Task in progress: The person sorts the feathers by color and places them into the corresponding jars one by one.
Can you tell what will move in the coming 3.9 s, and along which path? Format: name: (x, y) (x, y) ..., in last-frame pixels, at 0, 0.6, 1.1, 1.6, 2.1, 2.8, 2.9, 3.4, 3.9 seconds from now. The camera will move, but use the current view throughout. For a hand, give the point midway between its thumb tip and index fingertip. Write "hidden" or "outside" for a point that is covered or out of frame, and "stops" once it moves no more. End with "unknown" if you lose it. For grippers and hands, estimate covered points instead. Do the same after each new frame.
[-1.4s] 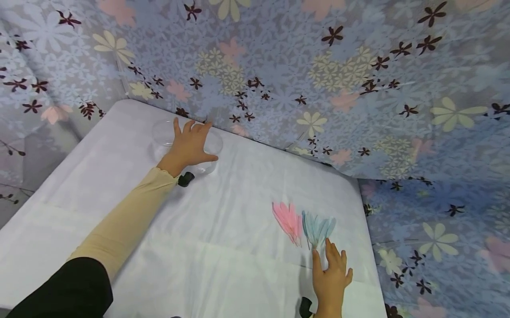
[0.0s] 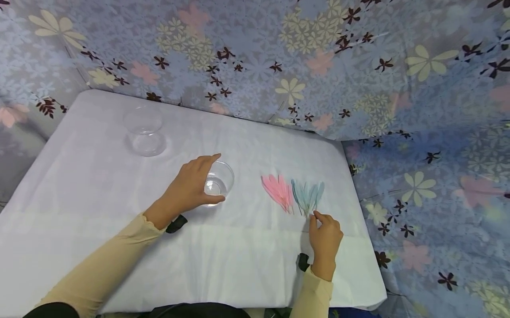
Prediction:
light blue feather: hidden hidden (303, 199) (304, 198) (307, 197) (304, 189) (300, 185) (279, 177) (247, 178)
right hand: (319, 213) (313, 216) (314, 218) (321, 213) (331, 210) (330, 198) (327, 195) (308, 185) (279, 184)

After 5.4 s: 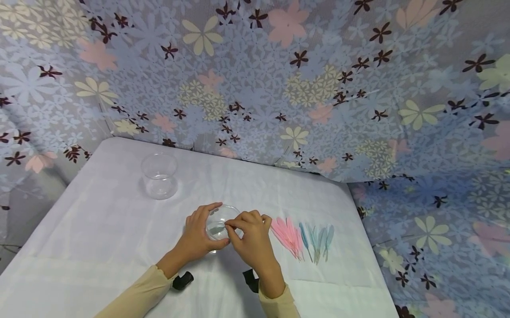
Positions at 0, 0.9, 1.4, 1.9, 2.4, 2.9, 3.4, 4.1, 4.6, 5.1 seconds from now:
right hand: (232, 225) (227, 223) (227, 223) (235, 220) (317, 233) (328, 253) (326, 259) unknown

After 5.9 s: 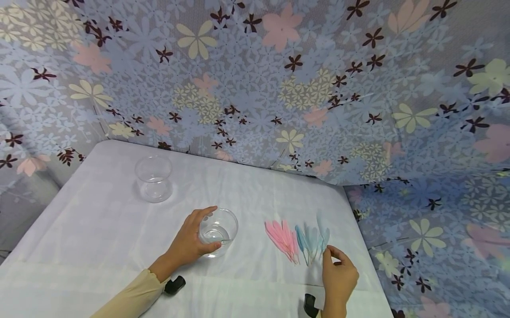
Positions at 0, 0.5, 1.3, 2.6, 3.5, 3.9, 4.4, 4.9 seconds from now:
light blue feather: (321, 226) (314, 222) (246, 221) (214, 230) (211, 231) (211, 230) (215, 233) (215, 233)
right hand: (335, 247) (340, 240) (278, 229) (236, 231) (226, 230) (226, 230) (245, 224) (307, 231)

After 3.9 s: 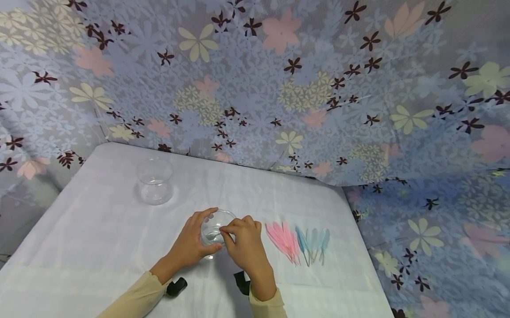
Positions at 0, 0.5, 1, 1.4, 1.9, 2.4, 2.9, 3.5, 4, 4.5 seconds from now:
right hand: (227, 230) (245, 225) (307, 231) (329, 260) (327, 268) (325, 266) (327, 266) (324, 263) stops

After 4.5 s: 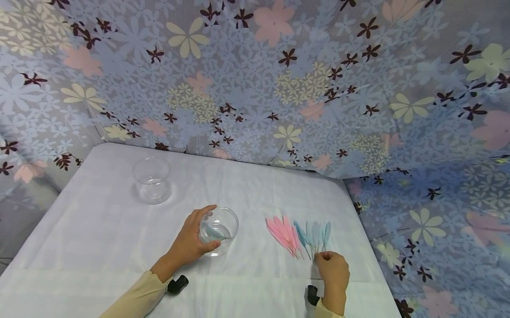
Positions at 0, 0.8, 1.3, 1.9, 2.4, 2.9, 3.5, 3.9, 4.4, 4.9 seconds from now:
thin light blue feather: (311, 234) (312, 234) (310, 222) (297, 215) (285, 213) (271, 216) (259, 224) (246, 224) (227, 225) (218, 225)
right hand: (325, 255) (327, 252) (330, 240) (317, 231) (307, 229) (295, 230) (284, 232) (273, 231) (255, 227) (242, 227)

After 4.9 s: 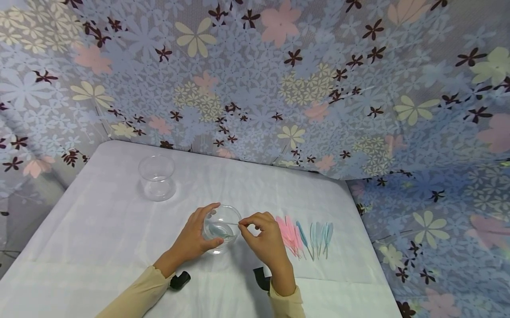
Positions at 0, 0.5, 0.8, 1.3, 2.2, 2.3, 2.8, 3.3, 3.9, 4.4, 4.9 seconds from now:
light blue feather: (324, 236) (324, 236) (324, 236) (324, 236) (324, 236) (324, 236) (324, 236) (327, 235) (328, 232) (328, 222) (326, 223)
right hand: (246, 225) (238, 225) (235, 226) (235, 227) (324, 232) (333, 239) (333, 255) (334, 258) (339, 257) (340, 242) (342, 240)

